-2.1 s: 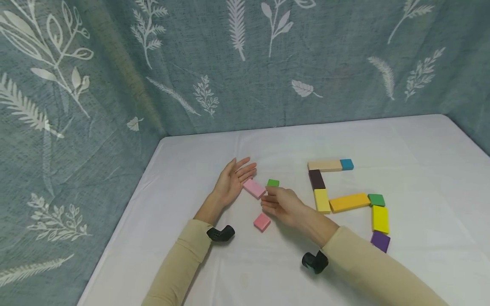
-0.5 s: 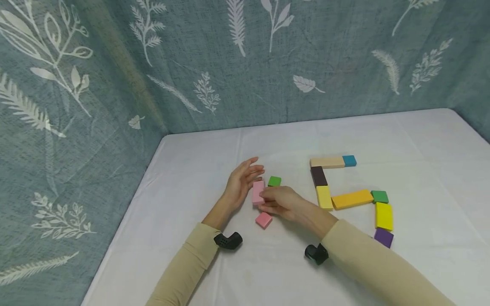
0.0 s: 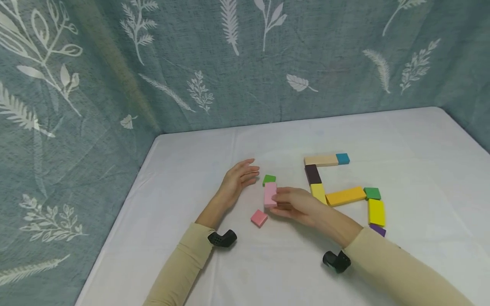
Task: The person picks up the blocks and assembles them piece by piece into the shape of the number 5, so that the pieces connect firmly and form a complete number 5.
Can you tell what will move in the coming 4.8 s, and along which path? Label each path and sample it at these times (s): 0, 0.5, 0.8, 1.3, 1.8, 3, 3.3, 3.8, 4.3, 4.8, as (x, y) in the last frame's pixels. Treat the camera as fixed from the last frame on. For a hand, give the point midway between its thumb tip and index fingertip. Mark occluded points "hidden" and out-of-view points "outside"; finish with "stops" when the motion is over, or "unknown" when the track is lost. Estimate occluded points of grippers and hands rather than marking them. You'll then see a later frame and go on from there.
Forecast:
light pink rectangular block: (270, 195) (298, 205) (317, 215) (329, 235) (333, 247) (357, 263) (356, 264) (356, 266) (350, 257) (348, 253)
light green square block: (269, 179) (269, 179) (269, 179) (269, 179) (269, 180) (270, 181) (271, 181) (277, 185) (291, 201) (305, 210)
left hand: (242, 162) (242, 163) (245, 164) (254, 167) (260, 177) (262, 181) (262, 182) (267, 185) (280, 200) (293, 210)
right hand: (264, 192) (292, 200) (309, 211) (323, 231) (330, 247) (351, 261) (352, 263) (353, 267) (344, 264) (341, 260)

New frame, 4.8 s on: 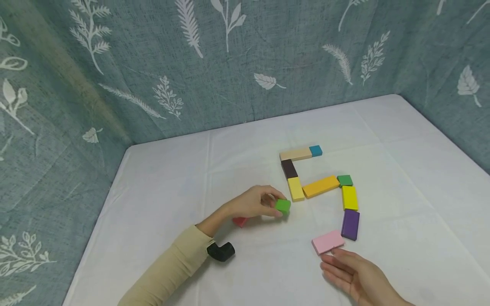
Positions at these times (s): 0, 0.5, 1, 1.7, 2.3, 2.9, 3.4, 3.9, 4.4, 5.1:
light pink rectangular block: (328, 241) (327, 238) (328, 238) (332, 244) stops
light green square block: (283, 206) (293, 221) (308, 221) (321, 227) (322, 227) (325, 230) (317, 227) (307, 236) (310, 244) (311, 245)
left hand: (272, 207) (283, 220) (298, 222) (310, 226) (311, 227) (314, 230) (307, 227) (296, 235) (298, 243) (296, 237)
right hand: (322, 249) (321, 247) (321, 248) (323, 252) (328, 253) (329, 256) (335, 254) stops

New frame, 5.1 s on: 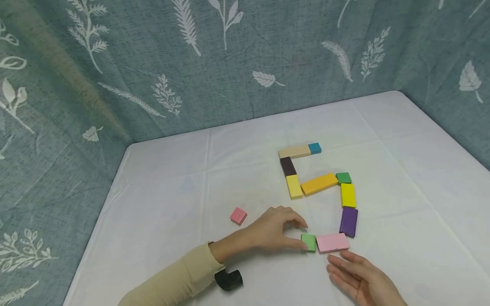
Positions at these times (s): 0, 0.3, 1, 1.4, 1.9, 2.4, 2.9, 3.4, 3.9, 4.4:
small pink square block: (238, 216) (238, 216) (238, 216) (238, 216) (238, 216) (241, 208) (247, 209) (272, 206) (277, 218) (283, 228)
left hand: (294, 235) (285, 220) (231, 179) (219, 178) (221, 186) (220, 187) (221, 185) (221, 184) (222, 190) (223, 191)
right hand: (331, 251) (331, 254) (319, 258) (280, 212) (243, 208) (241, 203) (239, 201) (256, 199) (260, 214) (266, 222)

